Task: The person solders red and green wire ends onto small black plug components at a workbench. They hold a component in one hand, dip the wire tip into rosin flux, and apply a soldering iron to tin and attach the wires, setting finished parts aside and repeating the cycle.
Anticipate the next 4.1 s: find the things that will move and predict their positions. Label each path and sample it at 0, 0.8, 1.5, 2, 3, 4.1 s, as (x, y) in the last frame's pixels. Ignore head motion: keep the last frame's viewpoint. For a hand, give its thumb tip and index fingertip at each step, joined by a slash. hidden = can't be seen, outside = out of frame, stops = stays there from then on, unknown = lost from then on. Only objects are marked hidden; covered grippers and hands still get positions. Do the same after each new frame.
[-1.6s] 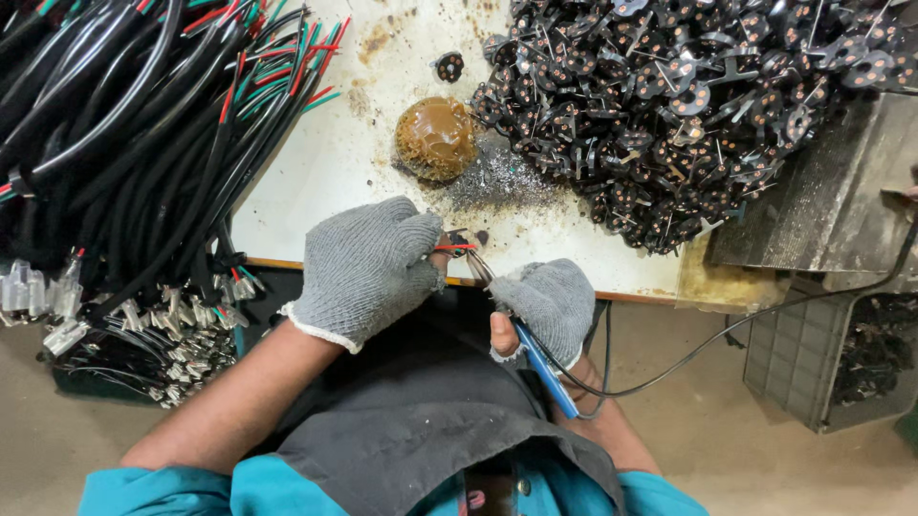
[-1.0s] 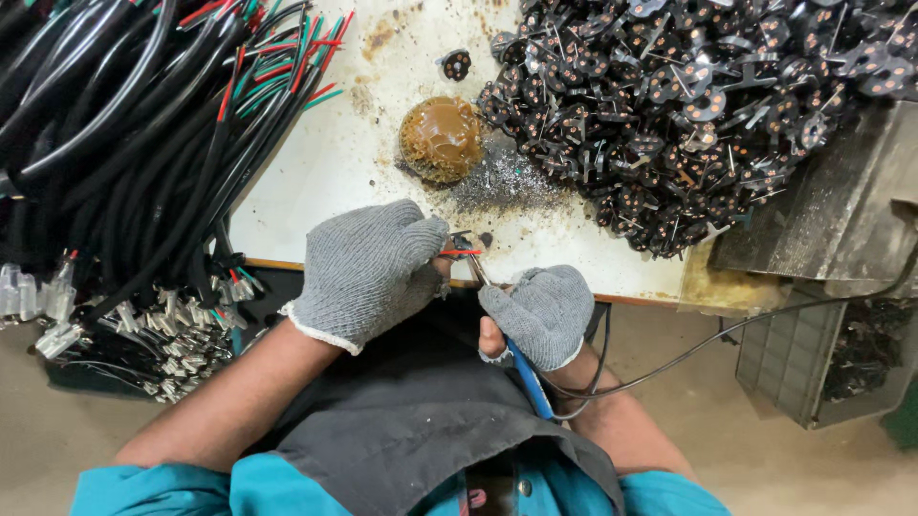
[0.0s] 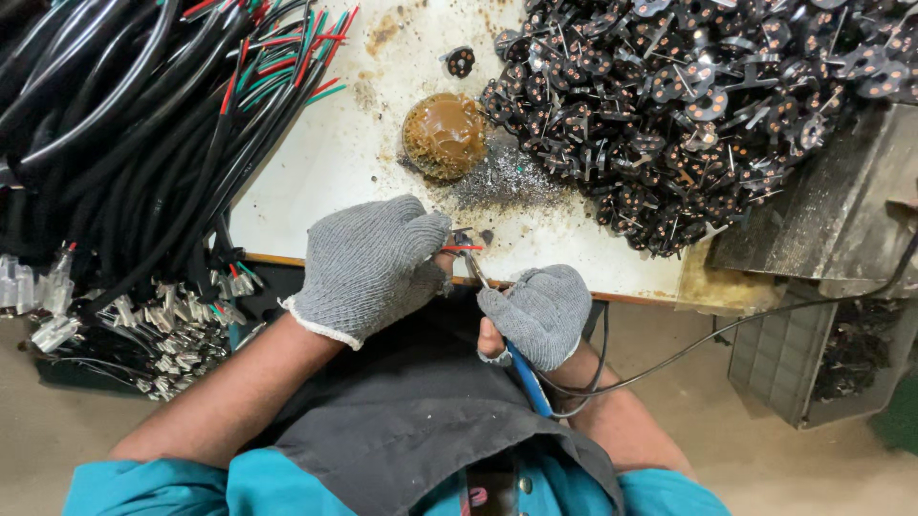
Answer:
blue-handled soldering iron: (514, 348) (538, 297) (527, 278) (551, 281) (554, 275) (549, 266)
black cable with red and green wires: (448, 248) (448, 249) (437, 247) (464, 265) (444, 276) (363, 147)
small black plug component: (460, 239) (461, 242) (462, 246) (476, 238) (463, 222) (370, 83)
left hand: (444, 260)/(432, 246) (446, 257)/(434, 246) (444, 269)/(435, 240) (454, 272)/(447, 263) (459, 293)/(452, 278) (399, 154)/(379, 149)
right hand: (483, 318)/(481, 302) (498, 275)/(531, 242) (480, 259)/(514, 245) (466, 288)/(489, 265) (481, 286)/(549, 241) (483, 244)/(533, 234)

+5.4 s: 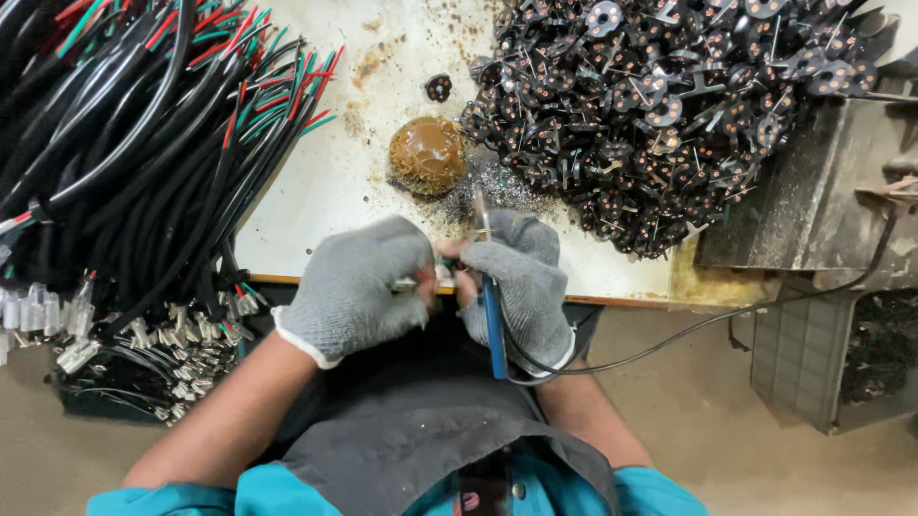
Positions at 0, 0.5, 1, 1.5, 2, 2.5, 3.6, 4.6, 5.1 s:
blue-handled soldering iron: (489, 287) (503, 273) (511, 294) (504, 332) (497, 339) (510, 336) (596, 261) (508, 263) (512, 258)
black cable with red and green wires: (427, 272) (439, 255) stops
small black plug component: (448, 264) (445, 249) stops
left hand: (433, 298)/(422, 282) (436, 262)/(427, 254) (438, 257)/(426, 253) (436, 252)/(422, 248) (439, 255)/(425, 248) (434, 255)/(425, 250) stops
right hand: (457, 273)/(452, 254) (447, 268)/(464, 243) (452, 308)/(475, 254) (474, 312)/(479, 288) (468, 317)/(470, 294) (477, 319)/(481, 292) (568, 248)/(612, 209) (480, 234)/(484, 221) (474, 247)/(484, 217)

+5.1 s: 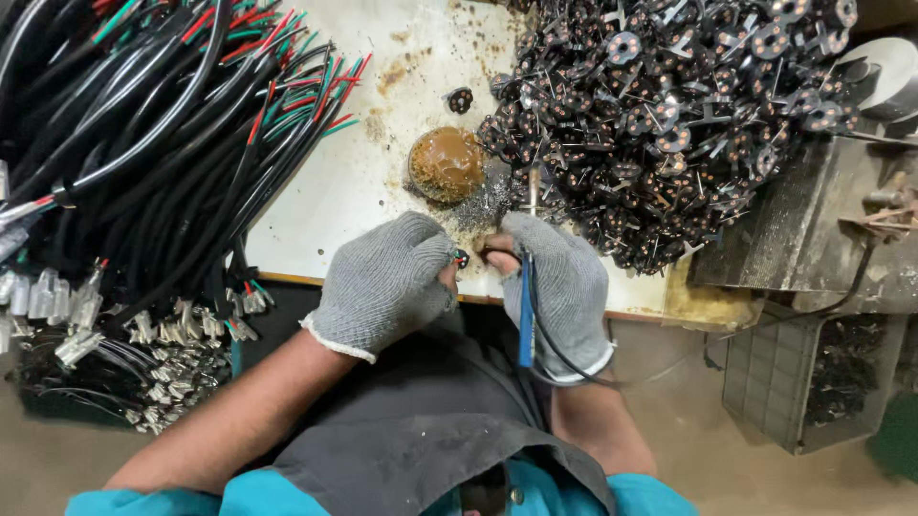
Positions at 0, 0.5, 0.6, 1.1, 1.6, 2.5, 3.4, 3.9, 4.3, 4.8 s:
blue-handled soldering iron: (528, 267) (508, 306) (502, 320) (529, 301) (538, 307) (525, 297) (518, 302) (567, 332) (548, 323) (570, 322)
black cable with red and green wires: (453, 259) (454, 260) (454, 261) (453, 259) (458, 264) (408, 41) stops
small black plug component: (460, 258) (459, 258) (460, 259) (460, 260) (482, 282) hidden hidden hidden hidden hidden
black cable with red and green wires: hidden hidden hidden hidden hidden hidden (269, 201) (425, 325) (450, 329) (453, 301)
small black plug component: (488, 254) (483, 257) (482, 259) (485, 260) (493, 261) (483, 262) (476, 268) stops
left hand: (450, 265)/(439, 260) (447, 264)/(434, 263) (448, 264)/(437, 262) (448, 267)/(437, 261) (460, 294)/(458, 274) (438, 296)/(420, 304) (288, 228)/(256, 194) (420, 346)/(409, 337) (466, 364)/(476, 310) (463, 310)/(464, 292)
right hand: (491, 255)/(503, 226) (491, 279)/(481, 262) (480, 286)/(472, 290) (478, 275)/(497, 256) (462, 307)/(491, 263) (482, 279)/(494, 262) (467, 285)/(490, 261) (494, 340)/(547, 291) (471, 325)/(479, 315) (488, 316)/(500, 307)

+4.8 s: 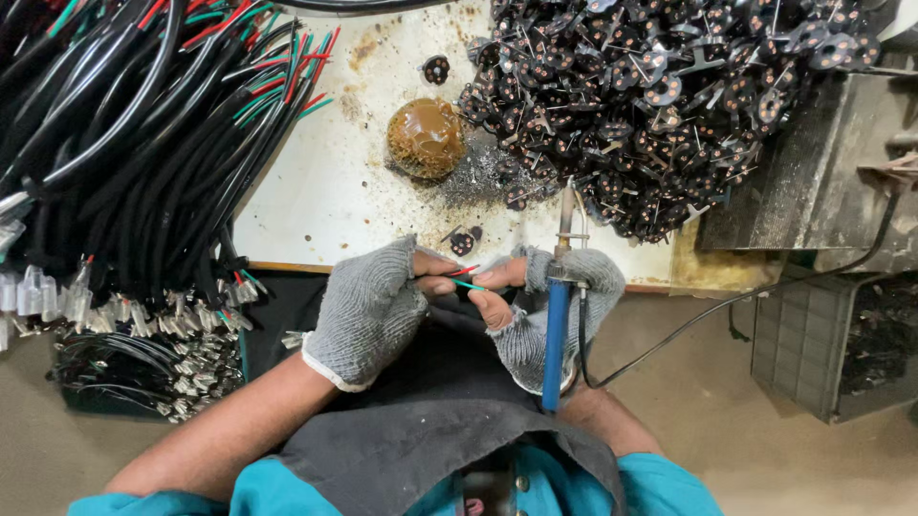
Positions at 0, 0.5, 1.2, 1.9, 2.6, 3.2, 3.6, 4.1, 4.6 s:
blue-handled soldering iron: (559, 294) (554, 300) (530, 258) (501, 269) (521, 321) (504, 331) stops
black cable with red and green wires: (438, 278) (428, 300) (339, 155) (381, 228) (432, 244) stops
left hand: (448, 288)/(448, 269) (456, 320)/(443, 293) (373, 161)/(357, 162) (409, 234)/(401, 228) (440, 253)/(428, 247) (436, 259)/(423, 238) stops
right hand: (473, 291)/(487, 282) (472, 313)/(489, 296) (468, 238)/(501, 233) (450, 257)/(468, 229) (490, 298)/(494, 287) (480, 306)/(476, 286) (480, 292)/(469, 268) (479, 306)/(470, 293) (479, 306)/(474, 289)

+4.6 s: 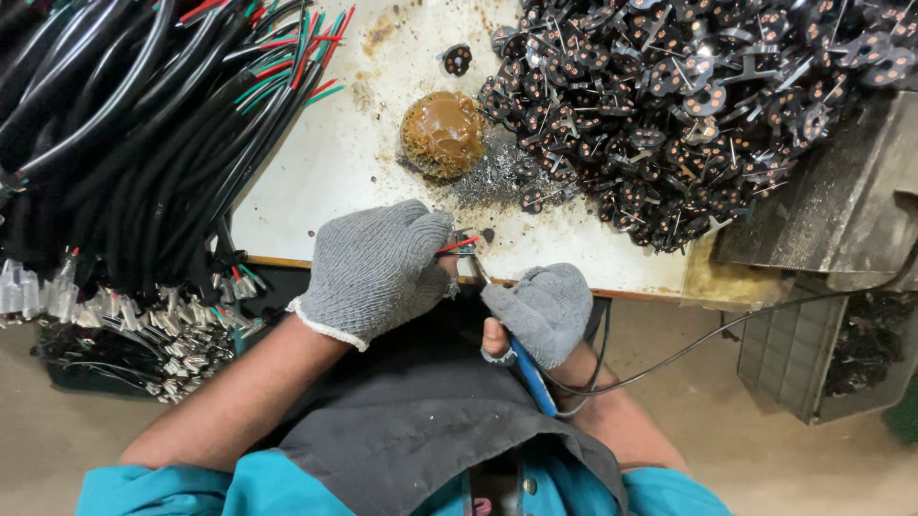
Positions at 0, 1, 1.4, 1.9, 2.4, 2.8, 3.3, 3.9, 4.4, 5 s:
blue-handled soldering iron: (515, 344) (529, 314) (527, 328) (517, 329) (508, 333) (521, 323) (567, 334) (622, 315) (635, 308) (502, 300)
right hand: (489, 313)/(485, 296) (495, 282)/(502, 259) (488, 303)/(494, 285) (479, 296)/(476, 285) (492, 301)/(466, 299) (483, 292)/(495, 279) (533, 284)/(542, 282) (609, 291)/(593, 267) (638, 290)/(622, 266) (462, 277)/(474, 245)

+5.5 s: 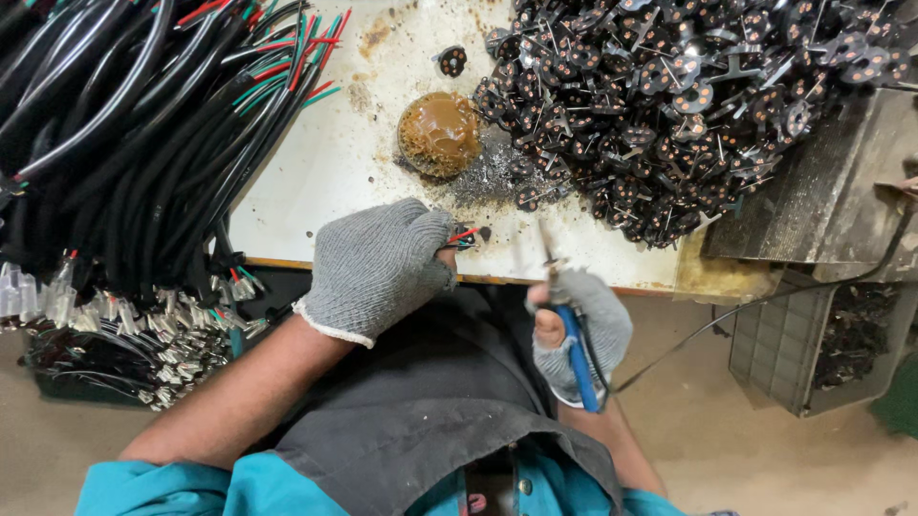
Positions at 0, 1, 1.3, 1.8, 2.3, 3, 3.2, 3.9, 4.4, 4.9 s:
blue-handled soldering iron: (567, 318) (523, 252) (533, 275) (536, 269) (544, 274) (564, 250) (563, 248) (560, 254) (561, 256) (565, 291)
black cable with red and green wires: (453, 241) (400, 268) (430, 263) (445, 271) (434, 272) (343, 147) (354, 147) (357, 152) (356, 154) (437, 293)
small black plug component: (463, 236) (422, 218) (446, 217) (453, 230) (444, 216) (358, 93) (365, 95) (370, 101) (368, 100) (484, 267)
left hand: (447, 250)/(435, 244) (426, 279)/(421, 267) (447, 274)/(442, 264) (434, 289)/(435, 274) (450, 287)/(441, 272) (387, 153)/(364, 149) (398, 162)/(375, 152) (401, 166)/(376, 157) (396, 161)/(376, 157) (457, 329)/(459, 318)
right hand: (537, 306)/(555, 279) (488, 233)/(486, 210) (458, 293)/(490, 263) (458, 272)/(478, 269) (471, 279)/(538, 249) (493, 236)/(565, 228) (492, 234)/(558, 223) (491, 240)/(553, 230) (496, 238)/(562, 231) (536, 275)/(498, 257)

